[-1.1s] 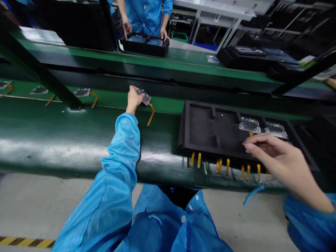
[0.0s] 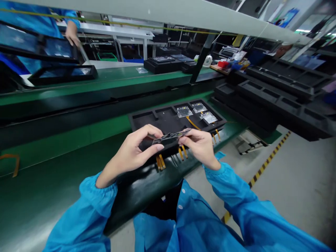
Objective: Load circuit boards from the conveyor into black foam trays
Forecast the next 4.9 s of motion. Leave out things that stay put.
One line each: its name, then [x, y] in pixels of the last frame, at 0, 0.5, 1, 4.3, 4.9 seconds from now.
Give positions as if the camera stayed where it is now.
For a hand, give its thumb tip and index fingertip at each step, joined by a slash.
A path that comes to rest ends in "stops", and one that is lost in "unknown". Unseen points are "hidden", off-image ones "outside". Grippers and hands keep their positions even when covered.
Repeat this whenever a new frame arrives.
circuit board with orange ribbon cable: [172, 136] [210, 107] [195, 121] stops
circuit board with orange ribbon cable: hidden hidden hidden [86, 108] [195, 151]
left hand: [163, 143]/[157, 141] [144, 126]/[139, 122] [143, 125]/[138, 121] [83, 106]/[70, 104] [179, 155]/[169, 160]
right hand: [176, 136]/[182, 140] [209, 110]/[218, 112] [195, 119]/[204, 121] unknown

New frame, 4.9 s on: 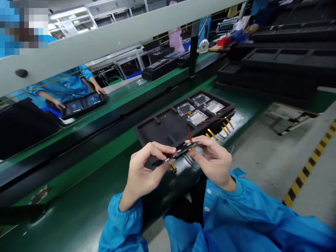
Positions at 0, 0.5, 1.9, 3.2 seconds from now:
circuit board with orange ribbon cable: [176, 152] [171, 150] [167, 114] [164, 124]
left hand: [173, 157]/[163, 163] [170, 151]/[161, 157] [141, 134]/[136, 128] [95, 145]/[91, 145]
right hand: [186, 148]/[188, 143] [183, 142]/[183, 144] [174, 113]/[181, 109] [177, 118]/[178, 119]

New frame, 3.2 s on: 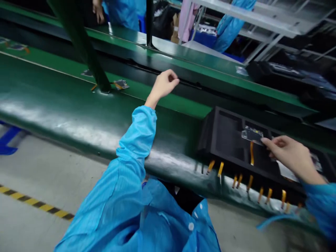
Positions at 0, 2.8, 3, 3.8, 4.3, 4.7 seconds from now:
circuit board with orange ribbon cable: [121, 85] [155, 85] [166, 75] outside outside [335, 192]
left hand: [177, 84]/[175, 81] [160, 84]/[150, 80] [164, 75]/[157, 73] [314, 146]/[260, 128] [295, 167]/[272, 158] [296, 200]/[292, 186]
right hand: [262, 143]/[270, 146] [326, 161]/[316, 172] [306, 162]/[293, 169] [311, 151]/[313, 144] [324, 171]/[299, 170] outside/[319, 197]

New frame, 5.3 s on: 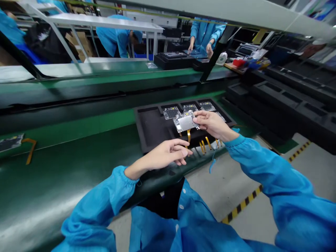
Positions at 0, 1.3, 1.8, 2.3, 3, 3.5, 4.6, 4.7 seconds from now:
circuit board with orange ribbon cable: [186, 122] [179, 126] stops
circuit board with orange ribbon cable: [10, 143] [24, 142] [23, 137] [59, 134] [171, 126] [186, 141] [153, 117] [151, 118]
left hand: [194, 153]/[191, 148] [40, 141]/[28, 142] [50, 129]/[31, 134] unknown
right hand: [188, 122]/[193, 117] [180, 128]/[189, 126] [208, 127]/[215, 128] [215, 142]/[218, 146] [183, 136]/[184, 130] [184, 138]/[185, 138] [158, 117]/[163, 119] [158, 117]/[161, 119]

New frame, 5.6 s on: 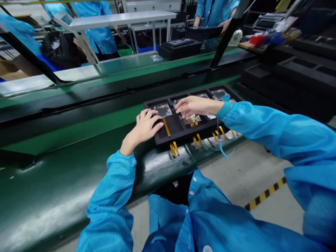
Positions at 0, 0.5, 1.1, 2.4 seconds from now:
left hand: [161, 124]/[162, 121] [161, 123]/[163, 119] [161, 122]/[162, 117] [106, 124]/[108, 120]
right hand: [174, 115]/[175, 110] [170, 115]/[167, 114] [208, 104]/[205, 100] [203, 120]/[196, 115]

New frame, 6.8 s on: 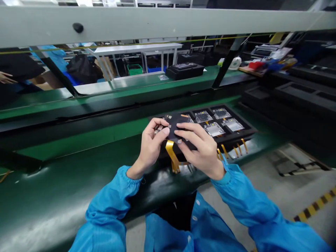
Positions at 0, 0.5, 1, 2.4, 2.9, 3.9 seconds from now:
circuit board with orange ribbon cable: [172, 127] [183, 132] [174, 126] [176, 141] [172, 138] [167, 138]
left hand: [170, 127]/[166, 126] [181, 132]/[173, 138] [174, 127]/[164, 133] [189, 150]/[182, 148] [179, 141]/[174, 138] [167, 138]/[165, 132]
right hand: [181, 137]/[173, 135] [200, 130]/[203, 132] [198, 138]/[203, 136] [185, 145]/[192, 146] [180, 138]/[187, 143] [175, 143]/[172, 138]

